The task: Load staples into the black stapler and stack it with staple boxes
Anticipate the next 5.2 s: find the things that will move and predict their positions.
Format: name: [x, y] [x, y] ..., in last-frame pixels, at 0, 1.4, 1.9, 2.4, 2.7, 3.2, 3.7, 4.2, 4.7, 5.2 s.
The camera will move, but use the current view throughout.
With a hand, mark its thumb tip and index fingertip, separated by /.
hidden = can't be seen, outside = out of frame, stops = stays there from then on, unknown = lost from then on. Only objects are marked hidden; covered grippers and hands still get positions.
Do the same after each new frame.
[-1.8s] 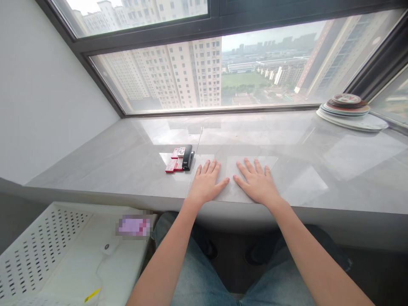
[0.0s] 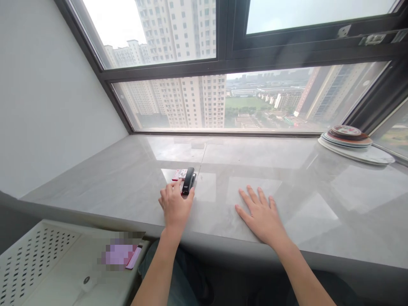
black stapler: [189, 181] [217, 181] [220, 182] [218, 183] [218, 181] [241, 186] stops
red staple box: [181, 187] [181, 187] [181, 187] [181, 187] [181, 187] [181, 187] [192, 194] [214, 205] [229, 205] [236, 204]
left hand: [190, 189]/[183, 181] [225, 200]/[229, 197] [240, 252]/[247, 229] unknown
right hand: [239, 207]/[241, 191] [214, 181]/[211, 175] [216, 185]/[213, 179] [214, 186]/[216, 182] [213, 185]/[216, 182] [264, 184]/[260, 181] [267, 207]/[264, 204] [243, 206]/[241, 205] [237, 203]/[245, 210] [241, 200]/[245, 204]

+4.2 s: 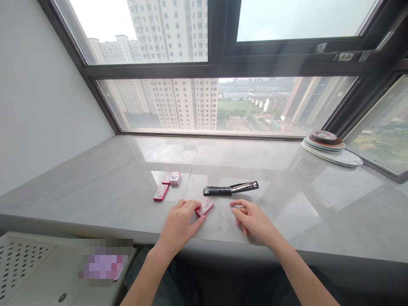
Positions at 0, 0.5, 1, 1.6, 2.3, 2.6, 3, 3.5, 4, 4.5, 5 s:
black stapler: [231, 189] [231, 189] [231, 189] [231, 189] [231, 189] [231, 189] [231, 189] [232, 191] [235, 197] stops
red staple box: [205, 208] [220, 208] [226, 206] [214, 204] [219, 200] [220, 200] [222, 207] [219, 207] stops
silver strip of staples: hidden hidden hidden hidden [217, 201] [217, 201] [217, 201] [215, 204] [216, 192] [215, 194] hidden
left hand: [202, 216]/[204, 209] [215, 216]/[217, 204] [212, 213]/[216, 198] [211, 212]/[216, 198] [212, 206]/[212, 199] [205, 208]/[205, 207] [212, 206]/[215, 206] [212, 196]/[211, 191] [215, 203]/[214, 199] stops
right hand: [233, 209]/[231, 207] [227, 206]/[235, 212] [231, 202]/[235, 206] [219, 206]/[221, 207] [236, 212]/[233, 198] [231, 209]/[225, 194] [229, 216]/[229, 210] [218, 209]/[215, 208] [219, 196]/[216, 198] [225, 196]/[225, 201] [249, 193]/[248, 193]

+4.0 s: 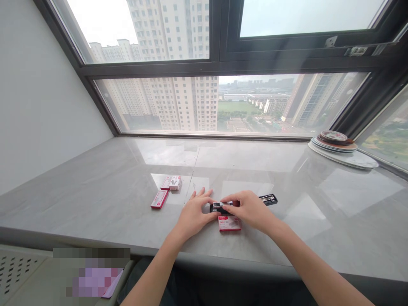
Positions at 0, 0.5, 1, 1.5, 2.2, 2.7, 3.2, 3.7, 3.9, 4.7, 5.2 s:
black stapler: [242, 205] [242, 205] [243, 203] [225, 203] [241, 206] stops
red staple box: [229, 224] [229, 224] [229, 224] [229, 224] [231, 219] [238, 224] stops
red staple box: [159, 199] [159, 199] [159, 199] [159, 199] [159, 199] [159, 199] [182, 214] [235, 214] [236, 217] stops
red staple box: [166, 184] [166, 184] [166, 184] [166, 184] [166, 184] [166, 184] [166, 184] [166, 184] [166, 184] [219, 205] [231, 211]
small white printed box: [175, 183] [175, 183] [175, 183] [175, 183] [175, 183] [175, 183] [175, 183] [175, 183] [175, 183] [175, 183] [196, 188]
left hand: [221, 213]/[219, 208] [220, 214]/[219, 207] [220, 214]/[218, 208] [219, 213]/[218, 206] [222, 226]/[231, 205] [197, 206]/[194, 193] [187, 222]/[184, 203] [241, 230]/[239, 207] [202, 190]/[204, 179] [223, 217]/[223, 200] [197, 178]/[195, 177]
right hand: [226, 205]/[222, 207] [232, 205]/[233, 210] [261, 202]/[258, 201] [226, 207]/[226, 205] [243, 199]/[236, 196] [243, 201]/[244, 190] [243, 201]/[241, 194] [242, 201]/[240, 194] [242, 201]/[240, 194] [242, 201]/[241, 194] [248, 207]/[251, 194]

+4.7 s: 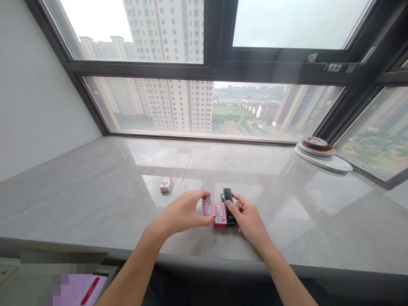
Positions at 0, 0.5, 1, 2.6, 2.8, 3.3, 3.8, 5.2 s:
black stapler: [229, 207] [229, 207] [229, 208] [294, 200] stops
red staple box: [220, 213] [220, 213] [219, 222] hidden [284, 209] stops
red staple box: [208, 206] [220, 211] [219, 211] [285, 204] stops
small white printed box: [166, 185] [190, 191] [209, 195] [274, 191] stops
left hand: [211, 217]/[212, 200] [187, 179]/[185, 178] [211, 186]/[211, 191] [241, 189]/[240, 187] [219, 208]/[218, 190] unknown
right hand: [230, 201]/[229, 195] [235, 207]/[239, 195] [223, 229]/[222, 213] unknown

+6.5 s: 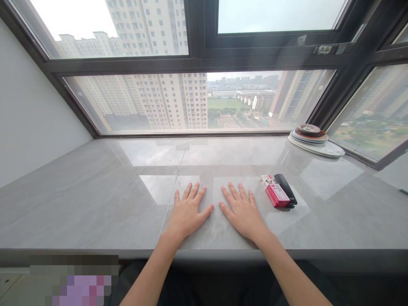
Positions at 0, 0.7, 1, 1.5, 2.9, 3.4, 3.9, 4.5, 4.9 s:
black stapler: [286, 190] [286, 190] [286, 190] [286, 190] [286, 190] [286, 190] [286, 190] [256, 194] [213, 202]
red staple box: [279, 194] [279, 194] [279, 194] [279, 194] [279, 194] [279, 194] [279, 194] [249, 199] [204, 207]
small white printed box: [267, 181] [267, 181] [267, 181] [267, 181] [267, 181] [267, 181] [267, 181] [242, 185] [202, 190]

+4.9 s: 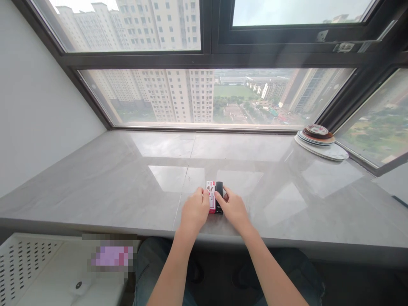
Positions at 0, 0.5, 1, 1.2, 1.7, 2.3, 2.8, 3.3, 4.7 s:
black stapler: [219, 197] [243, 201] [243, 200] [242, 199] [241, 197] [219, 196] [236, 196] stops
red staple box: [275, 199] [275, 199] [275, 199] [275, 199] [218, 198] [218, 217] [213, 213] [226, 214] [216, 213]
red staple box: [212, 201] [203, 197] [188, 190] [185, 199] stops
small white printed box: [210, 186] [212, 176] stops
left hand: [207, 192]/[208, 199] [208, 198]/[202, 197] [191, 191]/[188, 191] [188, 201]/[184, 194] [215, 204]/[217, 193] [222, 222]/[224, 204] [212, 218]/[212, 209] [217, 221]/[218, 213] [215, 217]/[217, 205]
right hand: [218, 192]/[217, 195] [243, 196]/[243, 202] [242, 195]/[241, 195] [241, 195]/[241, 192] [240, 197]/[242, 191] [213, 196]/[215, 192] [254, 206]/[252, 209] [233, 211]/[237, 220] [215, 198]/[213, 199]

